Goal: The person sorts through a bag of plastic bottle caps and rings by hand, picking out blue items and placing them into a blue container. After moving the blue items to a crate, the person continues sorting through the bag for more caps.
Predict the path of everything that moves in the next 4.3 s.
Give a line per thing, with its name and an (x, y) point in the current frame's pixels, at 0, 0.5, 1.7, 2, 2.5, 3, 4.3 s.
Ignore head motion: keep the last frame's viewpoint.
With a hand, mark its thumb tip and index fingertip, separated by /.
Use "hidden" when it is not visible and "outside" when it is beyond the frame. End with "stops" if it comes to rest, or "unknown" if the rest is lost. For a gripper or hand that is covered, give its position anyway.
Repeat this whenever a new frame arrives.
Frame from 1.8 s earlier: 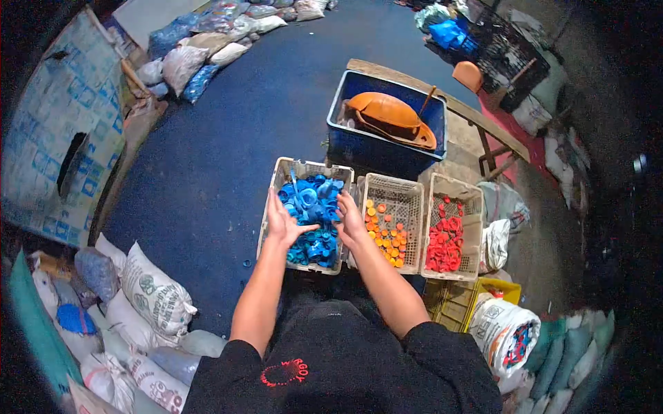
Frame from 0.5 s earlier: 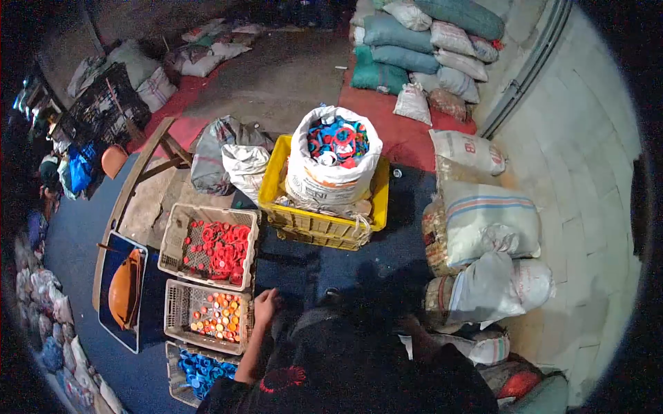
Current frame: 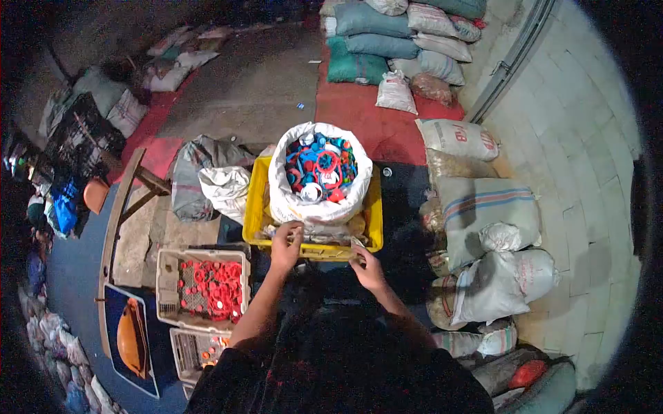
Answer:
handful of red bottle caps: hidden hidden (299, 176) (317, 160) (295, 190) (287, 199) (325, 182)
left hand: (301, 232)/(300, 227) (292, 206)/(293, 190) (284, 202)/(282, 186) (286, 204)/(287, 193) (284, 182)/(301, 185) (278, 187)/(290, 186) (312, 172)/(329, 174)
right hand: (351, 260)/(354, 245) (297, 194)/(297, 182) (299, 174)/(301, 170) (318, 162)/(319, 159) (296, 179)/(298, 176) (317, 159)/(321, 159) (324, 182)/(324, 176)

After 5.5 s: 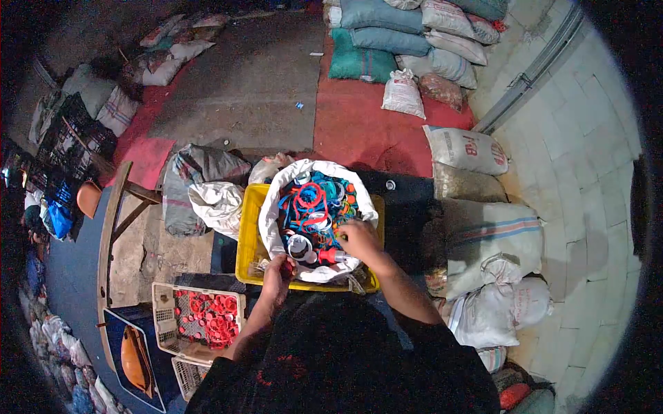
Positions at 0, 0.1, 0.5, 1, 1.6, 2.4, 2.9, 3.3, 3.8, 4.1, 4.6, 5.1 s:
handful of red bottle caps: (287, 267) (286, 267) (287, 269) (295, 268) (312, 259) (279, 269) (278, 270) (284, 272) (275, 289) (278, 292) (268, 302) (291, 272)
red bottle cap: hidden hidden hidden (332, 231) (313, 256) hidden hidden hidden hidden hidden hidden hidden
left hand: (282, 254)/(290, 261) (283, 256)/(290, 263) (283, 256)/(290, 262) (292, 255)/(301, 259) (303, 241)/(319, 247) (267, 253)/(278, 260) (269, 254)/(278, 261) (275, 253)/(286, 262) (266, 274)/(276, 282) (270, 277)/(280, 285) (260, 288)/(269, 295) (296, 255)/(303, 255)
right hand: (340, 237)/(342, 233) (323, 237)/(323, 232) (312, 233)/(312, 229) (339, 232)/(327, 231) (318, 267)/(315, 256) (288, 216)/(290, 211) (289, 228)/(291, 222) (286, 215)/(291, 206) (282, 215)/(288, 205) (282, 220)/(284, 205) (281, 221)/(286, 211) (309, 254)/(315, 245)

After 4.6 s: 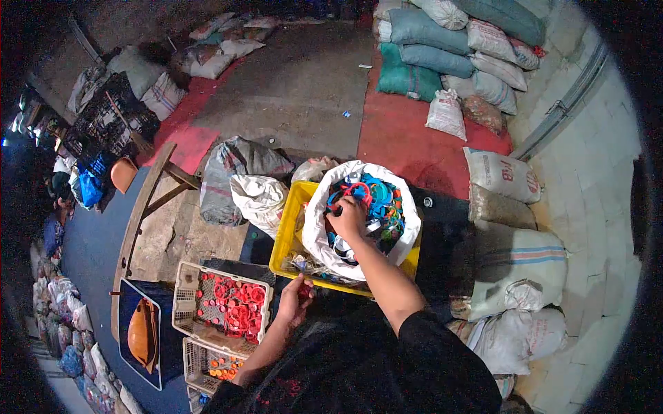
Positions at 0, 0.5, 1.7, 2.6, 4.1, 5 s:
handful of red bottle caps: (306, 291) (336, 263) (350, 245) (327, 263) (334, 259) (334, 263)
red bottle cap: hidden (354, 238) (391, 230) hidden hidden hidden
left hand: (300, 276)/(308, 284) (343, 246)/(350, 248) (347, 227)/(359, 229) (324, 248)/(330, 252) (334, 245)/(339, 248) (334, 246)/(339, 253)
right hand: (328, 215)/(335, 207) (356, 248)/(362, 240) (398, 229)/(395, 225) (378, 255)/(383, 240) (381, 240)/(378, 230) (376, 246)/(372, 237)

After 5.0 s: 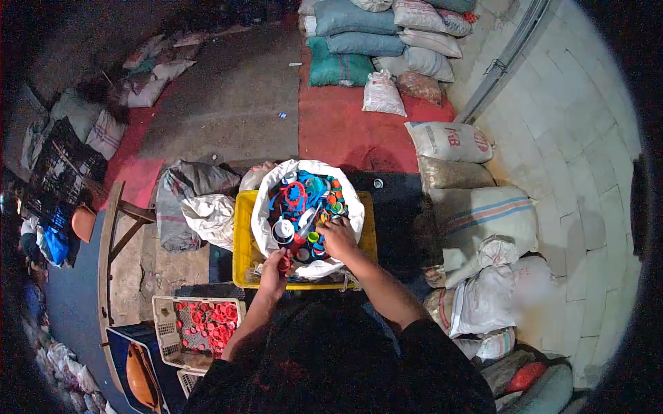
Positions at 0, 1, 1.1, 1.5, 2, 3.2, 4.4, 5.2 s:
handful of red bottle caps: (285, 265) (281, 269) (282, 269) (297, 263) (299, 264) (275, 286) (296, 264) (285, 267)
red bottle cap: hidden hidden hidden hidden hidden (321, 249) (296, 261) hidden
left hand: (281, 249)/(287, 254) (275, 253)/(284, 259) (275, 252)/(284, 260) (289, 246)/(302, 255) (291, 241)/(307, 246) (266, 269)/(273, 280) (288, 245)/(303, 250) (277, 249)/(285, 259)
right hand: (326, 239)/(319, 231) (326, 231)/(328, 225) (332, 230)/(330, 226) (329, 240)/(329, 231) (302, 270)/(301, 263) (322, 254)/(322, 248) (302, 260)/(303, 253) (326, 256)/(331, 250)

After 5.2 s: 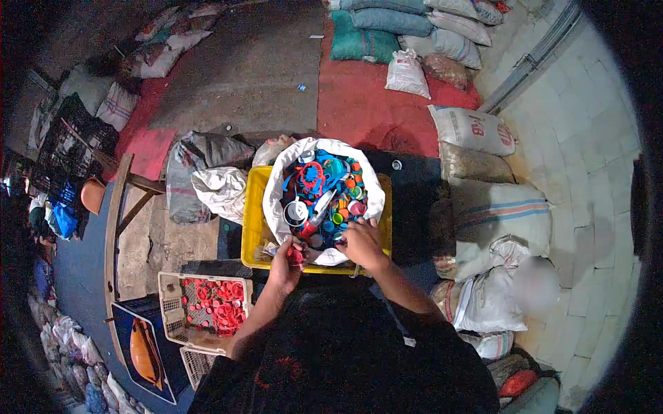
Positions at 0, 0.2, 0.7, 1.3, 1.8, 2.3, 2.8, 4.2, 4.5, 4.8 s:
handful of red bottle caps: (296, 256) (295, 257) (300, 246) (308, 239) (312, 242) (308, 243) (304, 243) (291, 244) stops
red bottle cap: hidden hidden (332, 221) (308, 234) (314, 224) hidden hidden hidden hidden hidden
left hand: (288, 236)/(297, 248) (289, 236)/(297, 247) (284, 227)/(307, 228) (297, 217)/(315, 221) (301, 219)/(318, 221) (307, 222)/(318, 222) (297, 222)/(306, 223) (282, 227)/(294, 225) (282, 229)/(294, 227) (285, 230)/(299, 227)
right hand: (340, 245)/(346, 239) (338, 244)/(346, 239) (342, 222)/(340, 216) (314, 243)/(314, 234) (321, 233)/(320, 226) (314, 244)/(315, 237) (334, 218)/(336, 213) (345, 166)/(346, 166) (347, 168)/(343, 162) (348, 180)/(348, 170)

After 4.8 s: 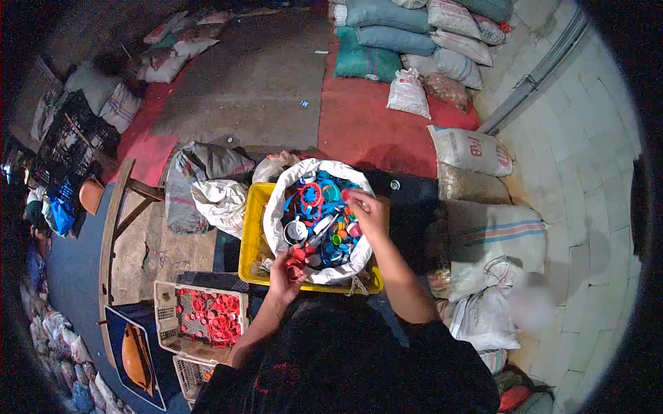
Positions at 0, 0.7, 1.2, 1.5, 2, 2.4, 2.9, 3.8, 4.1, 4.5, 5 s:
handful of red bottle caps: (295, 266) (320, 265) (302, 271) (291, 277) (291, 276) (291, 277) (289, 278) (290, 279) (290, 278) (290, 277) (280, 273)
red bottle cap: (347, 195) (337, 247) hidden hidden hidden hidden hidden hidden hidden hidden hidden
left hand: (286, 249)/(300, 248) (309, 246)/(325, 248) (297, 256)/(306, 260) (287, 265)/(293, 268) (287, 264)/(292, 269) (286, 264)/(292, 267) (285, 264)/(292, 268) (286, 265)/(292, 271) (286, 264)/(292, 270) (287, 264)/(292, 270) (272, 261)/(279, 264)
right hand: (349, 203)/(349, 194) (344, 252)/(342, 245) (336, 256)/(335, 248) (320, 260)/(310, 246) (302, 245)/(293, 229) (308, 246)/(310, 237) (301, 225)/(295, 218) (319, 216)/(310, 209) (315, 232)/(322, 230) (293, 231)/(291, 223) (316, 243)/(309, 242)

